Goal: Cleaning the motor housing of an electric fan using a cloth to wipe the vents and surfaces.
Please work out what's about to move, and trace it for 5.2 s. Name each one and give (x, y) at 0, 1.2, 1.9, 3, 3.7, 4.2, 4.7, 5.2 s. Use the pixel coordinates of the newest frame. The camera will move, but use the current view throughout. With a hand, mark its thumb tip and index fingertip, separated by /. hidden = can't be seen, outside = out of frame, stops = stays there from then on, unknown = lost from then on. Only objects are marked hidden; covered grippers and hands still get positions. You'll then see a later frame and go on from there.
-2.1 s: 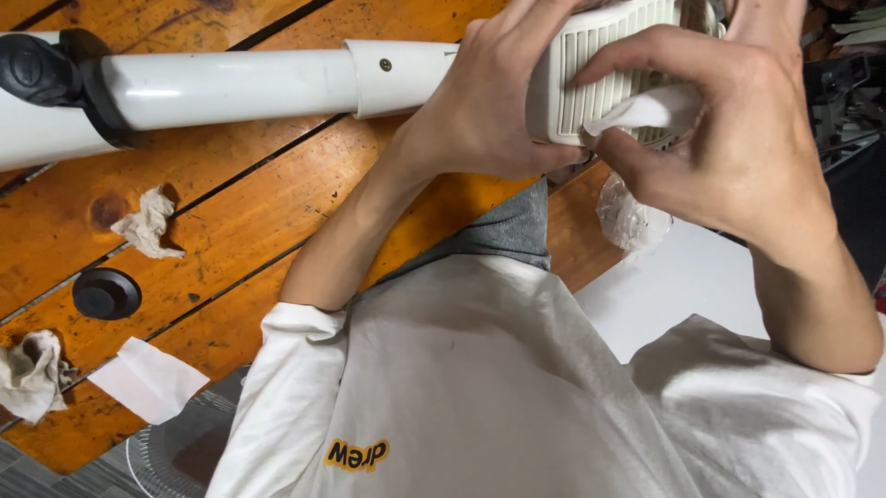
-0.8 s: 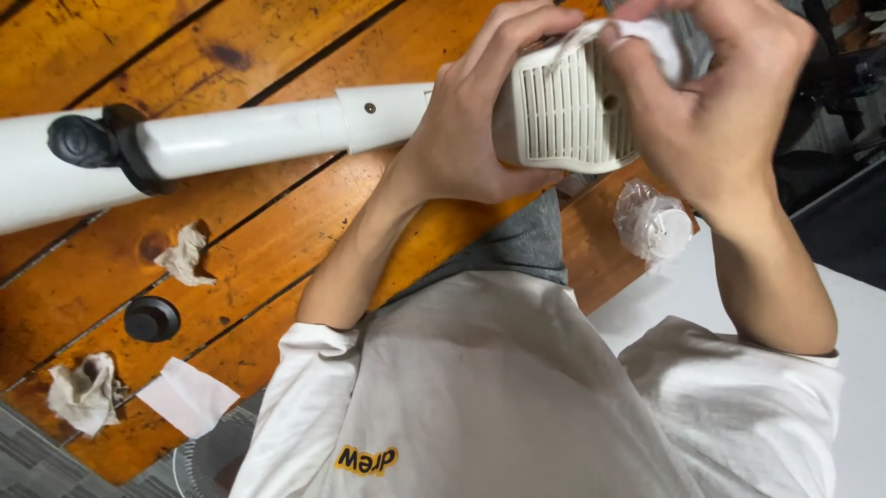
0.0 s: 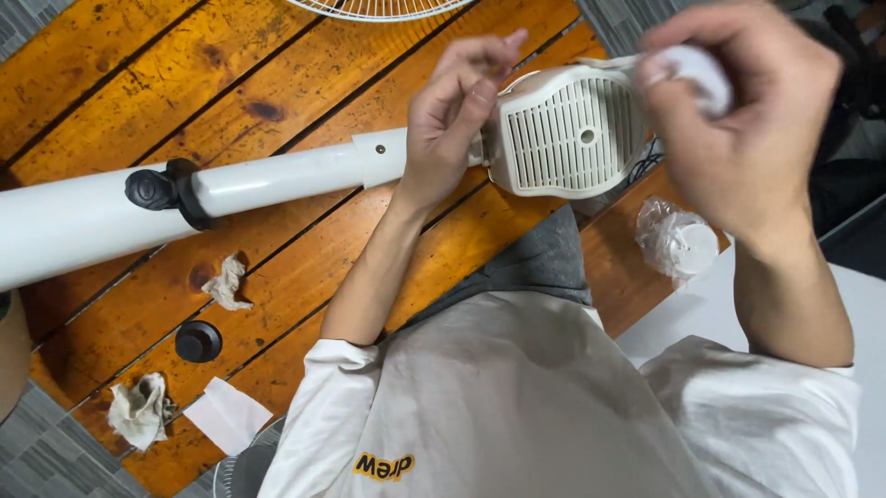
white cleaning cloth: (688, 75) (577, 170) (546, 177) (551, 176) (558, 138) (539, 134) (561, 198) (582, 145)
left hand: (496, 100)/(503, 106) (535, 126)/(545, 99) (534, 122)/(537, 77) (521, 132)/(536, 114) (535, 138)/(533, 126) (563, 192)/(528, 91) (549, 184)/(530, 96) (570, 197)/(533, 92)
right hand: (658, 71)/(663, 43) (570, 165)/(551, 143) (552, 173)/(536, 143) (553, 181)/(531, 144) (559, 133)/(562, 122) (545, 138)/(536, 115) (557, 204)/(540, 196) (603, 151)/(575, 132)

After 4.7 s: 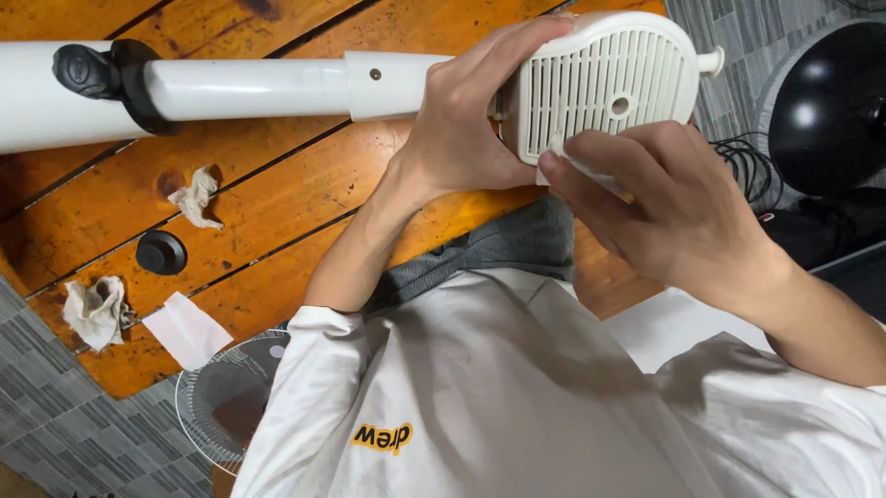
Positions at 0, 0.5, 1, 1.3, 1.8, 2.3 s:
white cleaning cloth: (574, 163) (613, 102) (613, 141) (616, 148) (614, 148) (597, 145)
left hand: (563, 145)/(562, 28) (583, 163)/(566, 23) (578, 181)/(572, 32) (582, 176)/(568, 30) (584, 175)/(563, 39) (588, 179)/(556, 49)
right hand: (569, 169)/(552, 157) (636, 112)/(608, 83) (631, 148)/(606, 128) (606, 153)/(603, 143) (618, 151)/(624, 147) (592, 130)/(608, 143)

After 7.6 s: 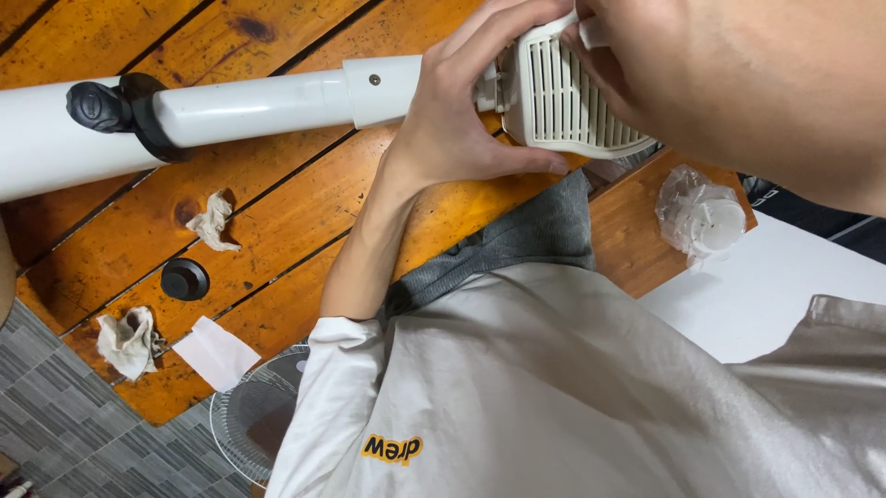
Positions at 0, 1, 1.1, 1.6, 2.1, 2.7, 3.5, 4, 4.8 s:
white cleaning cloth: (591, 32) (645, 145) (633, 154) (609, 195) (606, 186) (611, 184) (631, 142) (606, 186) (596, 209)
left hand: (569, 168)/(565, 13) (565, 191)/(568, 43) (565, 192)/(567, 43) (568, 188)/(563, 44) (562, 185)/(557, 46) (552, 179)/(546, 40) (559, 175)/(547, 35) (565, 180)/(550, 33) (571, 180)/(547, 47)
right hand: (739, 59)/(736, 32) (634, 125)/(640, 141) (620, 136)/(626, 149) (624, 151)/(615, 160) (625, 149)/(594, 138) (617, 154)/(583, 136) (600, 146)/(589, 126) (595, 141)/(585, 139) (590, 161)/(589, 167)

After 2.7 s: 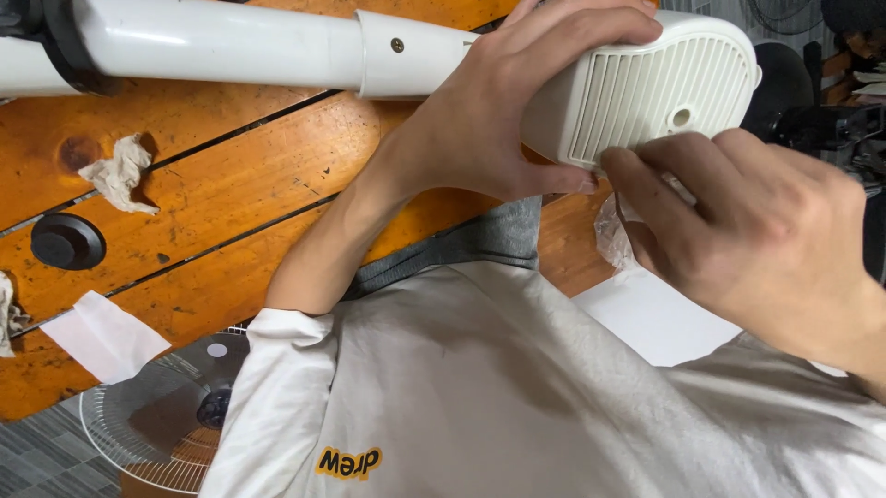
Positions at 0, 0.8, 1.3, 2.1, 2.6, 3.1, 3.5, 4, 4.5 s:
white cleaning cloth: (637, 202) (673, 165) (628, 201) (617, 225) (720, 142) (719, 234) (703, 206) (709, 206) (714, 206)
left hand: (579, 186)/(644, 38) (582, 182)/(644, 32) (591, 189)/(646, 31) (609, 193)/(642, 46) (607, 202)/(667, 45) (612, 201)/(631, 71) (606, 234)/(625, 96) (606, 66)/(557, 114) (614, 194)/(596, 122)
right hand: (647, 172)/(622, 147) (636, 162)/(635, 140) (624, 153)/(618, 150) (622, 175)/(617, 180) (611, 161)/(636, 83) (685, 223)/(690, 198) (660, 207)/(675, 166) unknown

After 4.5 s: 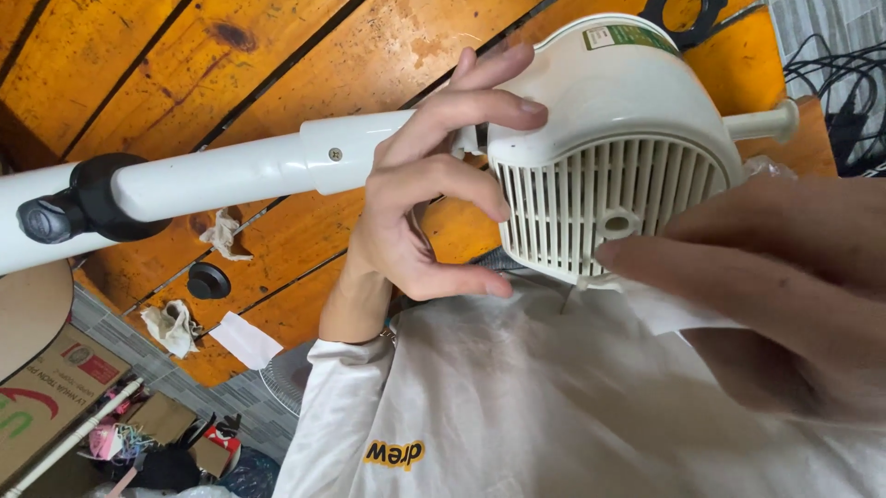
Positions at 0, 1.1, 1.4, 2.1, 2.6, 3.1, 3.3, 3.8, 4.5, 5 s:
white cleaning cloth: (671, 307) (555, 280) (520, 277) (472, 157) (453, 205) (482, 172) (476, 166) (475, 165) (561, 189) (562, 180)
left hand: (528, 298)/(500, 225) (442, 251)/(447, 248) (433, 271)/(363, 87) (453, 160)/(466, 138) (435, 173)/(447, 188) (457, 148)/(496, 155) (451, 152)/(476, 168) (468, 170)/(479, 174) (487, 183)/(488, 174) (499, 196)/(487, 175)
right hand: (679, 295)/(631, 262) (753, 323)/(634, 278) (518, 261)/(510, 254) (452, 217)/(359, 17) (456, 183)/(427, 188) (446, 212)/(401, 150) (462, 196)/(424, 132) (488, 169)/(480, 153) (524, 193)/(497, 132) (535, 184)/(519, 134)

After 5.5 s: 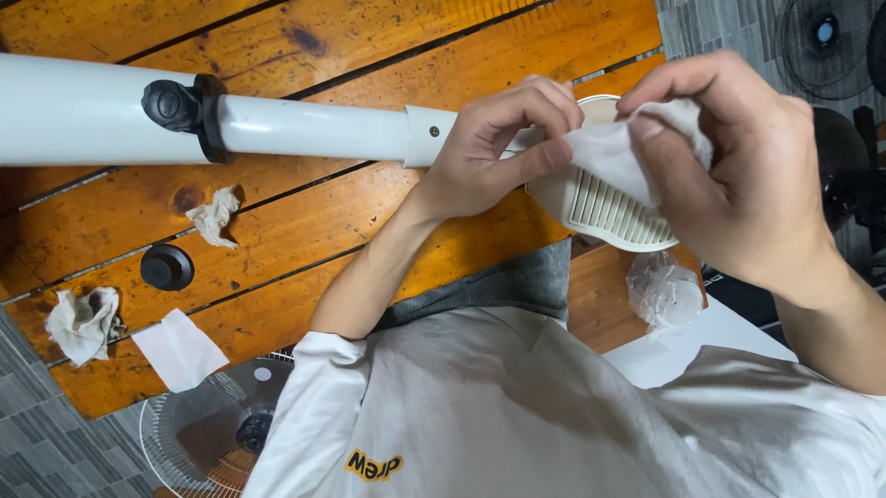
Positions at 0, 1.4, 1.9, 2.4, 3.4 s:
white cleaning cloth: (630, 149) (651, 159) (617, 161) (627, 173) (681, 218)
left hand: (569, 161)/(564, 156) (570, 166)/(568, 154) (573, 165)/(567, 158) (580, 185)/(572, 171) (569, 194)/(563, 158)
right hand: (647, 126)/(640, 102) (601, 166)/(589, 143) (588, 169)/(599, 127) (601, 147)/(620, 163) (649, 192)/(663, 207)

